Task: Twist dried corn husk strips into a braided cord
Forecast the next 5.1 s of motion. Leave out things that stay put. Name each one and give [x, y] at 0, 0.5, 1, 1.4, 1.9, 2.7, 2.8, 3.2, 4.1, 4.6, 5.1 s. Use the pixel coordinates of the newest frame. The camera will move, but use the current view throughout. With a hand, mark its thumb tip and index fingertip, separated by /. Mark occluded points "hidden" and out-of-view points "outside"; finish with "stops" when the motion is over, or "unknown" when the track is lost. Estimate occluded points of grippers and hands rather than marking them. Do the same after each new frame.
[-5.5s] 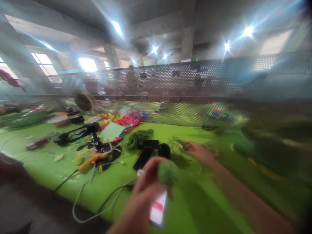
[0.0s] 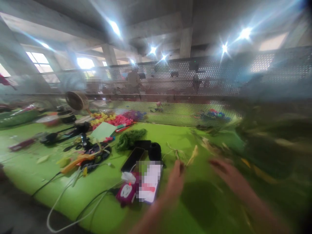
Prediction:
twisted corn husk strips: [192, 157] [203, 169] [200, 167] [201, 167] [209, 167] [197, 156] [195, 154] [187, 150] [188, 153] [190, 153] [186, 153]
left hand: [185, 167]/[185, 169] [200, 179]/[201, 175] [195, 174]/[197, 182] [195, 173]/[198, 180] [194, 175]/[199, 183] [186, 165]/[186, 176] [185, 164]/[185, 174] [181, 161]/[183, 168] [183, 166]/[184, 165] [184, 165]/[188, 169] [182, 163]/[185, 167]
right hand: [210, 165]/[206, 162] [200, 170]/[201, 178] [203, 167]/[200, 171] [202, 169]/[199, 170] [205, 166]/[207, 172] [226, 161]/[221, 156] [231, 165]/[226, 160] [217, 167]/[214, 157] [199, 173]/[198, 173] [200, 172]/[201, 174] [210, 165]/[210, 167]

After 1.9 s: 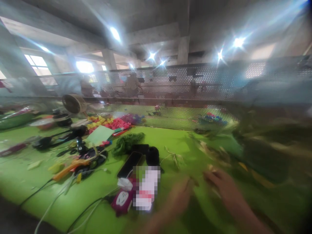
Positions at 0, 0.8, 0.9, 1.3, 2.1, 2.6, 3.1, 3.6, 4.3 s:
twisted corn husk strips: [207, 172] [195, 160] [193, 159] [186, 154] [186, 158] [188, 157] [184, 157] [192, 154] [187, 154]
left hand: [193, 180]/[198, 189] [184, 170]/[184, 181] [183, 169]/[183, 179] [179, 166]/[181, 174] [181, 171]/[182, 170] [183, 170]/[186, 174] [180, 168]/[183, 172] [182, 169]/[187, 174] [179, 168]/[184, 172]
right hand: [203, 171]/[205, 177] [224, 166]/[219, 160] [230, 169]/[224, 164] [216, 172]/[213, 162] [198, 179]/[197, 179] [199, 178]/[200, 179] [209, 170]/[209, 172] [197, 182]/[196, 184] [200, 182]/[199, 183]

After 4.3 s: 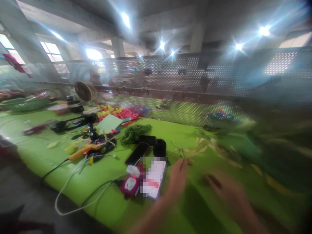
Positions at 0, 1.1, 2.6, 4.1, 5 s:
twisted corn husk strips: [196, 150] [201, 168] [216, 167] [208, 168] [211, 160]
left hand: [187, 162]/[192, 167] [189, 172]/[192, 178] [194, 168]/[199, 176] [193, 170]/[196, 175] [197, 171]/[198, 173]
right hand: [208, 178]/[206, 179] [209, 180]/[210, 184] [208, 177]/[204, 180] [200, 183]/[198, 186] [203, 179]/[195, 175]

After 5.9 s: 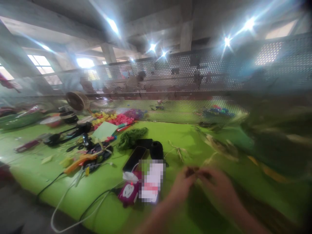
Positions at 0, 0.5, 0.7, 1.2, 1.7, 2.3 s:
twisted corn husk strips: [209, 161] [206, 161] [207, 162] [212, 165] [225, 192] [203, 166]
left hand: [198, 175]/[198, 171] [201, 178]/[197, 174] [197, 173]/[193, 172] [200, 174]/[197, 175] [199, 181]/[202, 187] [191, 167]/[191, 173]
right hand: [200, 175]/[197, 176] [200, 175]/[197, 174] [200, 173]/[198, 172] [201, 170]/[202, 174] [208, 172]/[207, 176] [207, 169]/[205, 172]

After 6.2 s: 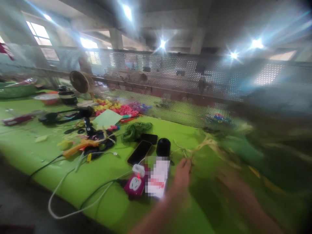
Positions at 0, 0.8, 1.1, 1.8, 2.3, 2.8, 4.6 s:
twisted corn husk strips: [202, 146] [204, 146] [207, 148] [210, 159] [195, 144] [217, 164] [220, 164]
left hand: [192, 159]/[193, 166] [193, 160]/[195, 167] [194, 161]/[196, 168] [196, 166]/[197, 170] [184, 155]/[185, 160] [200, 171]/[203, 177] [201, 166]/[200, 170]

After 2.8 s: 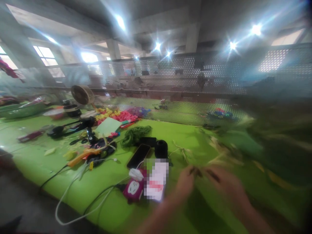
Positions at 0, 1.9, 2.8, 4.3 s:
left hand: [198, 170]/[201, 176] [197, 166]/[197, 170] [196, 165]/[196, 170] [192, 165]/[193, 171]
right hand: [206, 173]/[204, 174] [207, 173]/[200, 165] [199, 172]/[198, 171] [199, 175]/[195, 177]

